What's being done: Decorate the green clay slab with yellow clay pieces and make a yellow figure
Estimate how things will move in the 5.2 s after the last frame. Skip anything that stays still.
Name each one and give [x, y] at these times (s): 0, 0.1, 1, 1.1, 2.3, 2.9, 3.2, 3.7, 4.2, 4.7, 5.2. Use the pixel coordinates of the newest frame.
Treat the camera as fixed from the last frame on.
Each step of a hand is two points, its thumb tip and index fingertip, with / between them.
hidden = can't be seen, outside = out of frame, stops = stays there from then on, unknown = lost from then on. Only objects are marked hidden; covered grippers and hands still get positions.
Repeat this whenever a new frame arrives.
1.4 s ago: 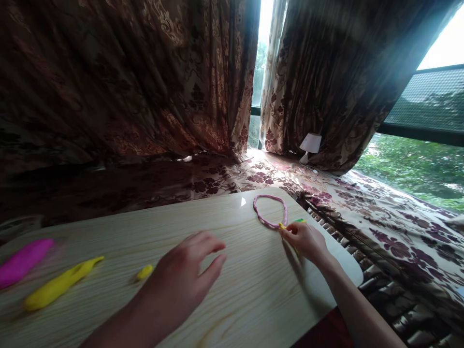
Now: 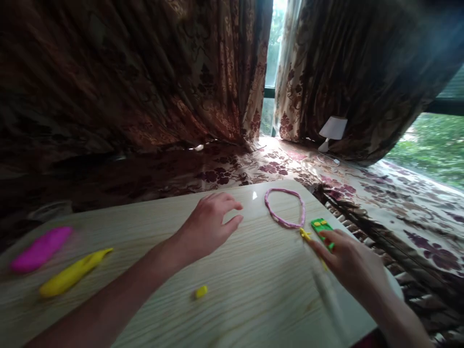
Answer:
small yellow clay piece: [201, 291] [201, 291] [185, 261] [185, 266] [169, 266] [172, 259] [175, 267] [156, 280] stops
small yellow clay piece: [134, 276] [134, 276] [134, 276] [134, 276] [134, 276] [134, 276] [132, 278] [167, 266] [174, 272] stops
left hand: [244, 216]/[248, 210] [208, 233]/[214, 229] [169, 269]/[172, 265] [171, 276]/[174, 264] [169, 267]/[176, 280] [150, 255]/[163, 259] [131, 283]/[143, 270] [164, 262]/[169, 252] [168, 268]/[173, 257] [170, 268]/[183, 266] [164, 264]/[174, 288]
right hand: [307, 242]/[312, 242] [307, 245]/[310, 236] [176, 261]/[174, 269] [174, 262]/[172, 272] [176, 278]/[162, 264] [189, 266]/[175, 264] [194, 270]/[184, 276] [191, 276]/[174, 273] [175, 281]/[164, 265] [176, 280]/[161, 269] [176, 279]/[162, 278]

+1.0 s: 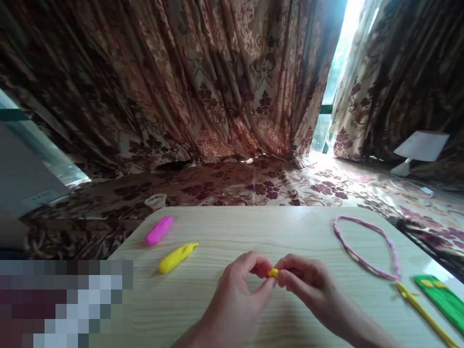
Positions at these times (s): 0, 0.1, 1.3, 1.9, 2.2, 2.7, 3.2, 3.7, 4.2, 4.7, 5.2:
small yellow clay piece: [273, 274] [276, 280] [277, 278] [279, 271] [274, 279] [268, 287] stops
small yellow clay piece: [229, 271] [229, 271] [229, 271] [229, 271] [228, 272] [259, 273] [271, 283] [275, 286] [275, 284] [275, 285] [280, 283]
left hand: [269, 279]/[272, 276] [269, 287]/[273, 276] [274, 278]/[281, 295] [254, 259]/[262, 266] [229, 277]/[236, 268] [260, 268]/[260, 259] [272, 278]/[271, 268] [278, 280]/[284, 281] [272, 273]/[279, 302] [272, 273]/[278, 305] [271, 275]/[273, 310]
right hand: [279, 274]/[273, 280] [280, 275]/[275, 284] [279, 292]/[270, 272] [285, 282]/[275, 276] [282, 286]/[272, 290] [280, 293]/[267, 283] [273, 293]/[264, 272] [275, 293]/[264, 277] [277, 292]/[266, 286] [278, 293]/[267, 276] [278, 288]/[276, 301]

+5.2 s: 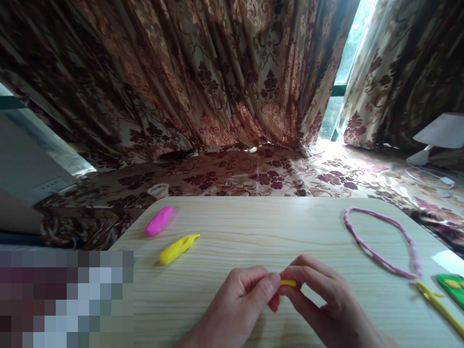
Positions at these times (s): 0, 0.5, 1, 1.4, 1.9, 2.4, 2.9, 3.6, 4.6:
small yellow clay piece: [288, 283] [277, 286] [282, 275] [287, 279] hidden hidden hidden [302, 275] [289, 272]
left hand: [278, 275]/[280, 313] [263, 259]/[269, 271] [281, 277]/[290, 265] [282, 269]/[292, 289] [255, 234]/[292, 235] [249, 235]/[289, 229] [248, 235]/[283, 228] [278, 255]/[319, 266] [287, 279]/[288, 277]
right hand: [286, 289]/[283, 303] [285, 289]/[276, 291] [288, 286]/[279, 275] [291, 278]/[281, 270] [276, 297]/[265, 254] [273, 268]/[269, 226] [255, 317]/[251, 254] [293, 242]/[284, 217] [296, 283]/[291, 276]

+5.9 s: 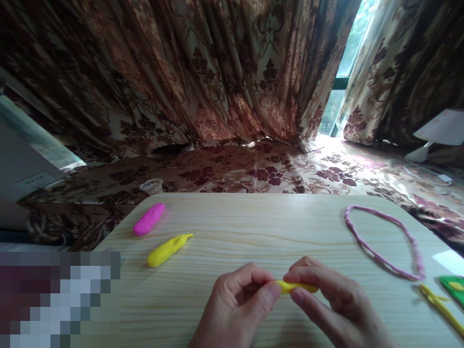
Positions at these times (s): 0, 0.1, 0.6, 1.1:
small yellow clay piece: [294, 287] [295, 286] [293, 286] [283, 286]

